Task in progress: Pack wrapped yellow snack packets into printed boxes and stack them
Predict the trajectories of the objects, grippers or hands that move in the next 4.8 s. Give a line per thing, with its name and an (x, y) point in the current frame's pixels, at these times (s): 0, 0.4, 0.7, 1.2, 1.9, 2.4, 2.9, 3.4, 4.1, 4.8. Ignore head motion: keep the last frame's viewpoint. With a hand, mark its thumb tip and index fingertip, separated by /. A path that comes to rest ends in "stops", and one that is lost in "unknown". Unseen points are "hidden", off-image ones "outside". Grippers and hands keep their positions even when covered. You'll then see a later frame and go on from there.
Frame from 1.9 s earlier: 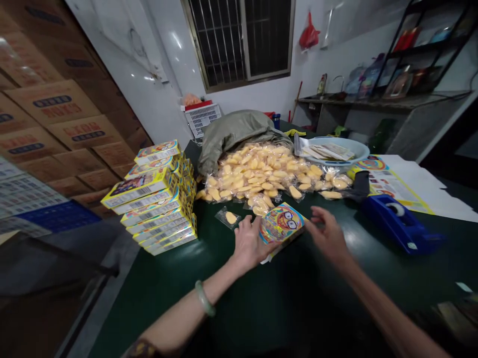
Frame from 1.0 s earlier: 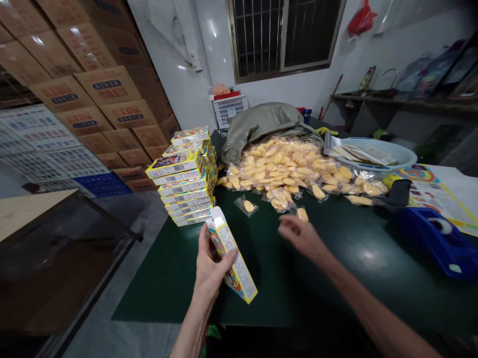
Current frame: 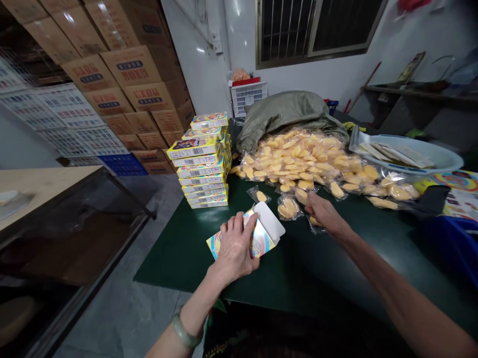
colorful printed snack box: (246, 237) (248, 246) (242, 242) (240, 242) (246, 249) (239, 255) (236, 251) (245, 247) (253, 243) (248, 249)
wrapped yellow snack packet: (302, 196) (282, 230) hidden hidden hidden hidden hidden hidden hidden hidden
bunch of wrapped yellow snack packets: (288, 208) (288, 208) (289, 208) (291, 208) (280, 233) (262, 234) hidden hidden hidden hidden
wrapped yellow snack packet: hidden hidden hidden hidden (285, 207) (285, 207) (285, 207) (291, 208) (265, 213) hidden
left hand: (253, 256)/(256, 215) (253, 268)/(263, 223) (249, 261)/(247, 219) (247, 260)/(245, 219) (255, 267)/(261, 228) (252, 270)/(254, 231) (244, 265)/(236, 231) (260, 261)/(220, 239) (265, 257)/(251, 232) (264, 258)/(238, 238)
right hand: (304, 195)/(305, 209) (286, 228)/(277, 225) (279, 214)/(271, 199) (289, 211)/(295, 208) (285, 229)/(278, 226) (259, 233)/(256, 237) (260, 224)/(253, 204) (286, 205)/(295, 207) (275, 215)/(272, 212) (252, 235)/(259, 244)

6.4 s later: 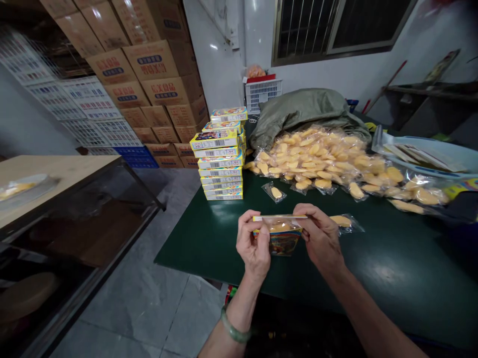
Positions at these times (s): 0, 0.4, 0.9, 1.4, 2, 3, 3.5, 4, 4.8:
colorful printed snack box: (279, 235) (278, 233) (276, 233) (277, 234) (283, 231) (291, 225) (294, 225) (287, 220) (274, 222)
left hand: (263, 228)/(266, 228) (253, 217)/(254, 212) (263, 219)/(266, 216) (259, 224)/(269, 216) (278, 231)/(277, 219) (277, 221)/(281, 214) (277, 219)/(280, 212) (278, 218)/(279, 212) (274, 223)/(265, 219)
right hand: (295, 218)/(296, 220) (301, 216)/(294, 221) (297, 221)/(289, 216) (299, 223)/(289, 220) (295, 229)/(288, 221) unknown

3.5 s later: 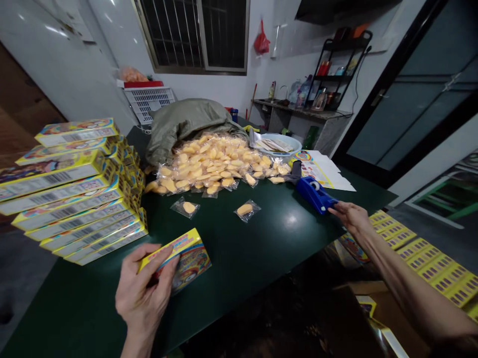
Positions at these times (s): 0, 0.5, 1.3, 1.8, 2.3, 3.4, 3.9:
colorful printed snack box: (181, 262) (173, 259) (164, 267) (164, 271) (164, 269) (50, 138) (50, 138)
left hand: (173, 257)/(171, 249) (171, 256)/(169, 250) (167, 267)/(151, 270) (166, 274)/(158, 261) (154, 271)/(140, 257) (125, 183)/(111, 174) (224, 248)/(228, 236)
right hand: (333, 203)/(339, 207) (318, 218)/(321, 224) (165, 266)/(192, 218) (153, 261)/(177, 253) (175, 272)/(187, 256) (256, 217)/(254, 215) (358, 192)/(357, 189)

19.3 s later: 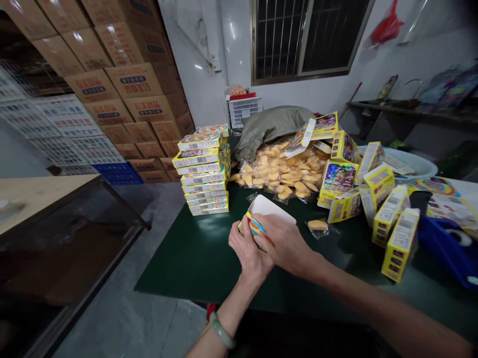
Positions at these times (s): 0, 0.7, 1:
wrapped yellow snack packet: (318, 226) (315, 227) (310, 220)
colorful printed snack box: (260, 221) (260, 281) (246, 272)
left hand: (264, 237)/(241, 217) (233, 278)/(234, 258) (220, 278)/(223, 262)
right hand: (257, 231)/(250, 223) (313, 231)/(315, 218) (309, 229)/(316, 222)

